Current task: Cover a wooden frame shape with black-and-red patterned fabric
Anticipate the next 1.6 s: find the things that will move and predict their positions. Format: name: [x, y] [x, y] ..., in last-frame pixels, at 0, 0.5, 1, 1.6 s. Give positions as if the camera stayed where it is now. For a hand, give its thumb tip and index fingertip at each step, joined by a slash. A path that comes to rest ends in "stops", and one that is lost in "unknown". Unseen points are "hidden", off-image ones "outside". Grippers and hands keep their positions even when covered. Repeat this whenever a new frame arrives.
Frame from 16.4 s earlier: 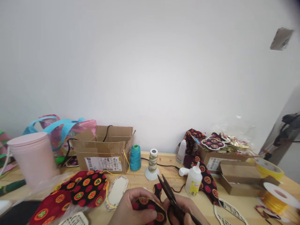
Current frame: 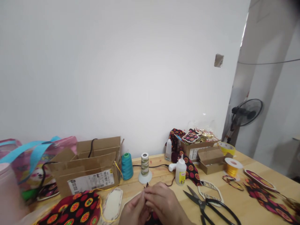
small patterned fabric offcut: [148, 186] [177, 195] hidden hidden
right hand: [148, 201]/[141, 198] [182, 189]/[174, 189] [256, 181]/[253, 179] outside/[152, 208]

